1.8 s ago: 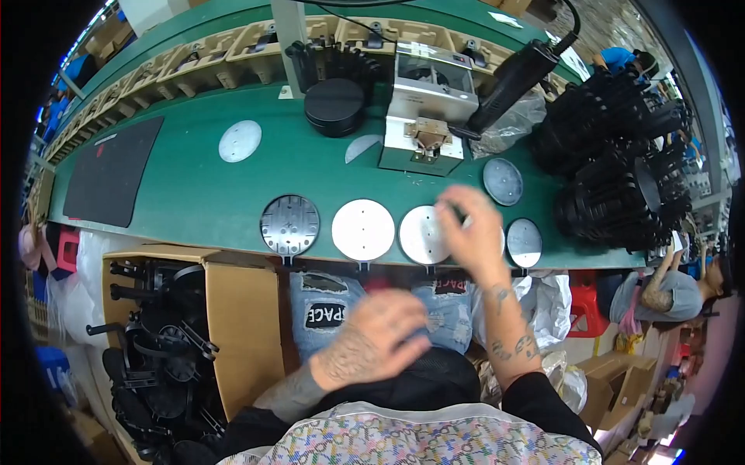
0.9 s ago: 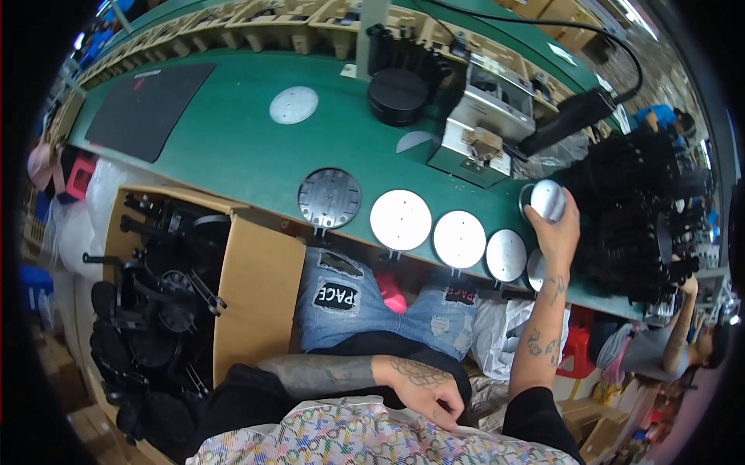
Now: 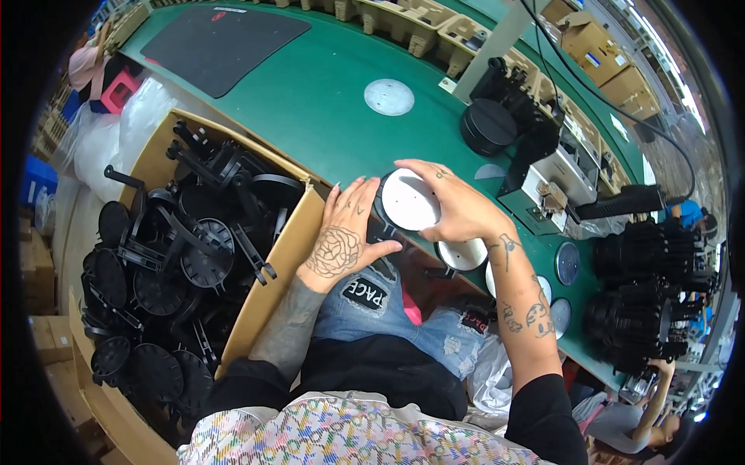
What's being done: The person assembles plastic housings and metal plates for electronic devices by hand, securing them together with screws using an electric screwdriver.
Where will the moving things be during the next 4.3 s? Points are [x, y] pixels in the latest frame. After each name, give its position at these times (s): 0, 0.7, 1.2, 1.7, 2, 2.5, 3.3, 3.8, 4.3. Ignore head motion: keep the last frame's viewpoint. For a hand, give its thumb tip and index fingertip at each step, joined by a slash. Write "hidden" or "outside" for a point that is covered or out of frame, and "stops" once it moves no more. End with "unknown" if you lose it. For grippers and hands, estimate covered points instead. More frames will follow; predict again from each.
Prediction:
black electric screwdriver: [620, 202] [620, 202] [620, 202] [620, 202] [620, 202] [609, 217] [578, 192] [473, 141] [481, 139]
left hand: [397, 247]/[377, 180] [391, 243]/[386, 192] [388, 241]/[385, 191] [385, 239]/[380, 186] [402, 244]/[391, 186] unknown
right hand: [428, 233]/[400, 163] [426, 220]/[424, 193] [421, 218]/[422, 191] [427, 220]/[427, 200] [619, 207]/[645, 209] [596, 213]/[600, 188] [552, 185]/[557, 153] [424, 148]/[437, 128] [428, 152]/[441, 128]

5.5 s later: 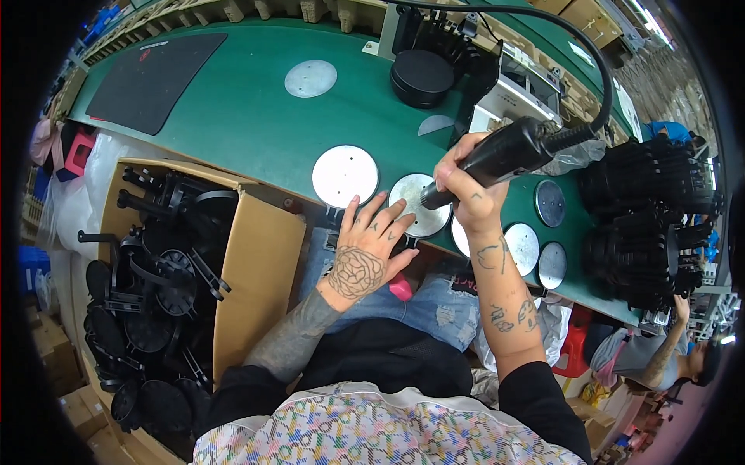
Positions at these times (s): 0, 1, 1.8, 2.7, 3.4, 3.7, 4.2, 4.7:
black electric screwdriver: [491, 159] [563, 175] [553, 200] [602, 180] [593, 240] [595, 216] [555, 109] [619, 262]
left hand: [414, 254]/[413, 216] [409, 251]/[410, 217] [408, 250]/[409, 216] [409, 250]/[411, 215] [399, 241]/[400, 212] [399, 238]/[399, 210] [404, 245]/[405, 216] [395, 240]/[397, 211]
right hand: [442, 169]/[457, 147] [528, 170]/[544, 149] [516, 200]/[531, 182] [570, 168]/[582, 153] [561, 232]/[576, 224] [565, 206]/[583, 195] [528, 100]/[538, 93] [592, 246]/[608, 242]

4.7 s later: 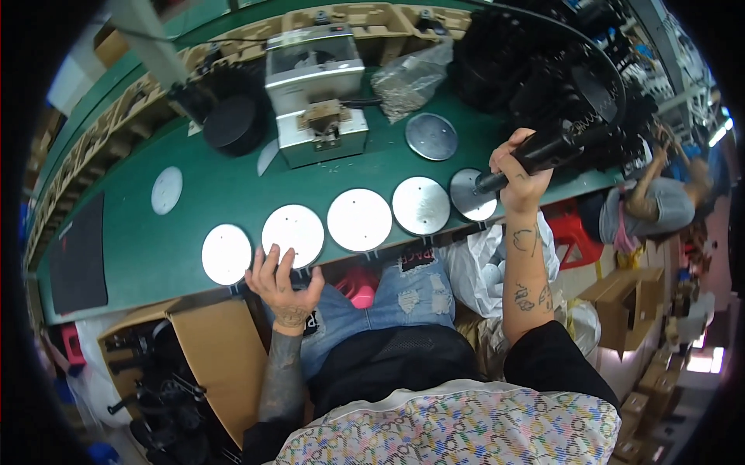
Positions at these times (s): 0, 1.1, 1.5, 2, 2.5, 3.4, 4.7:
round silver metal plate: [227, 253] [223, 254] [228, 261] [298, 239] [303, 235] [293, 253] hidden
round black plastic housing: [227, 257] [223, 259] [229, 265] [298, 243] [304, 239] [294, 259] hidden
black housing with silver plate: [292, 237] [292, 237] [292, 237] [292, 237] [309, 246] [295, 273] hidden
black housing with silver plate: [359, 220] [359, 220] [359, 220] [359, 220] [359, 220] [299, 283] hidden
black housing with silver plate: [420, 206] [420, 206] [420, 206] [420, 206] [420, 206] [344, 231] hidden
black housing with silver plate: [474, 194] [474, 194] [474, 194] [473, 201] [426, 205] [351, 232] hidden
black electric screwdriver: [538, 152] [558, 155] [513, 147] [374, 42] stops
left hand: [313, 270]/[291, 250] [229, 277]/[192, 246] [253, 280]/[213, 249] [330, 252]/[285, 217] [332, 251]/[299, 212] [298, 300]/[288, 240] [209, 150]/[207, 150]
right hand: [497, 155]/[512, 138] [489, 153]/[500, 141] [466, 157]/[476, 127] [470, 226]/[478, 183] [422, 235]/[422, 183] [359, 254]/[346, 205] [235, 172]/[250, 152]

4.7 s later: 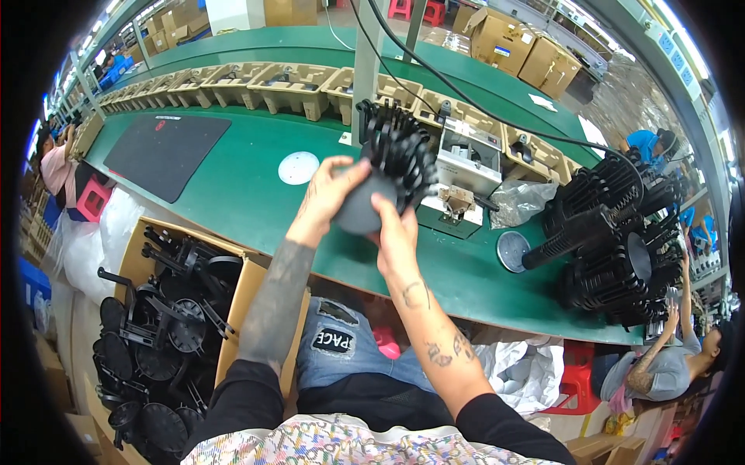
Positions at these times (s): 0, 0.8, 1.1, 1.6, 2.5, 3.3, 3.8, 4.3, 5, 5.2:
stack of black housings with arms: [372, 195] [383, 147] [383, 148] [389, 152] [387, 153] [382, 147] stops
left hand: [367, 167]/[353, 164] [375, 147]/[358, 130] [383, 151]/[355, 131] [396, 171]/[358, 140] [406, 180]/[360, 138] [401, 169]/[348, 128] [371, 146]/[366, 130] [388, 183]/[369, 135] [365, 158]/[366, 149] [368, 156]/[360, 140]
right hand: [376, 196]/[387, 188] [391, 158]/[376, 188] [398, 156]/[379, 190] [392, 151]/[396, 168] [395, 102]/[429, 98] [410, 99]/[423, 106] [391, 165]/[430, 121] [371, 161]/[397, 127] [383, 163]/[393, 127] [394, 167]/[399, 123]

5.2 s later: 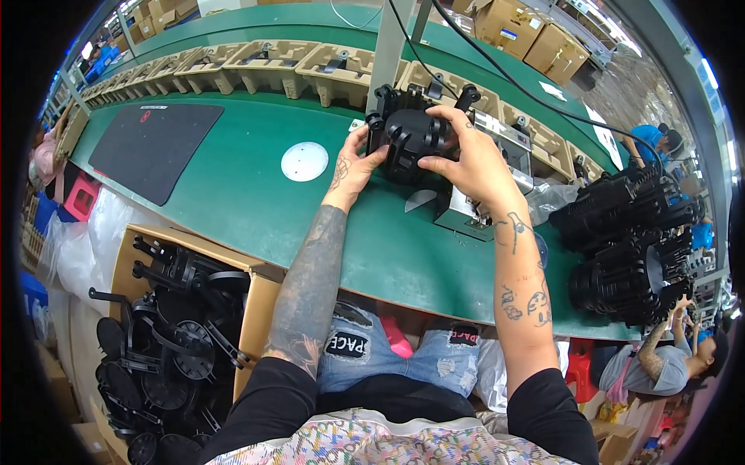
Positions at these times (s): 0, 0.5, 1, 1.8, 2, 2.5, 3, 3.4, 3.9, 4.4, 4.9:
left hand: [388, 148]/[377, 130] [395, 140]/[380, 117] [408, 167]/[362, 110] [402, 173]/[370, 116] [399, 169]/[367, 120] [417, 176]/[360, 113] [413, 163]/[366, 115] [406, 157]/[364, 110] [410, 157]/[368, 114] [377, 183]/[338, 143] [135, 306]/[116, 307]
right hand: [425, 166]/[432, 117] [446, 166]/[470, 92] [449, 124]/[470, 91] [439, 120]/[466, 87] [398, 119]/[415, 106] [407, 131]/[419, 116] [462, 120]/[472, 88] [453, 123]/[466, 85] [454, 126]/[468, 83] [435, 289]/[450, 271] [428, 298]/[434, 286]

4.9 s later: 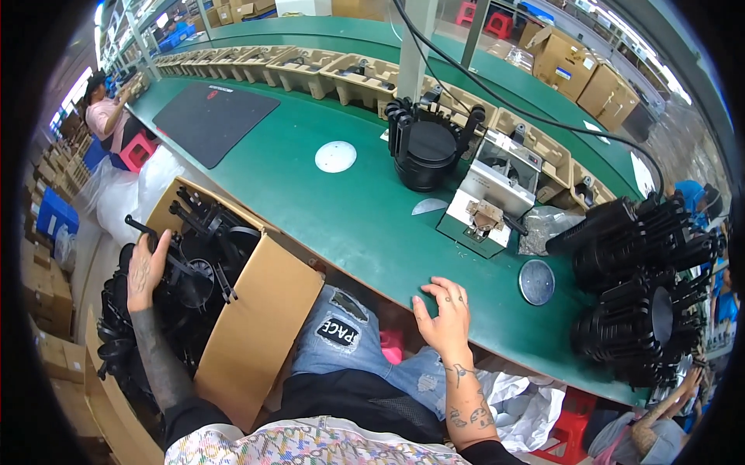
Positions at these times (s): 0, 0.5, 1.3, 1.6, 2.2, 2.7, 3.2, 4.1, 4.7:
round black plastic housing: hidden hidden hidden hidden hidden hidden hidden [413, 335] [498, 326]
round black plastic housing: hidden hidden hidden hidden hidden hidden hidden [348, 256] [357, 296]
left hand: [164, 236]/[147, 234] [218, 311]/[207, 266] [198, 262]/[198, 248] [198, 248]/[192, 228] [197, 289]/[189, 246] [193, 273]/[197, 242] [166, 248]/[177, 217] [385, 299]/[388, 282] [392, 329]/[399, 331]
right hand: [419, 300]/[428, 290] [419, 304]/[427, 293] [424, 302]/[431, 292] [426, 302]/[431, 293] [419, 302]/[427, 294] [419, 303]/[425, 296] [417, 301]/[423, 294] [436, 358]/[450, 318] [488, 354]/[525, 348]

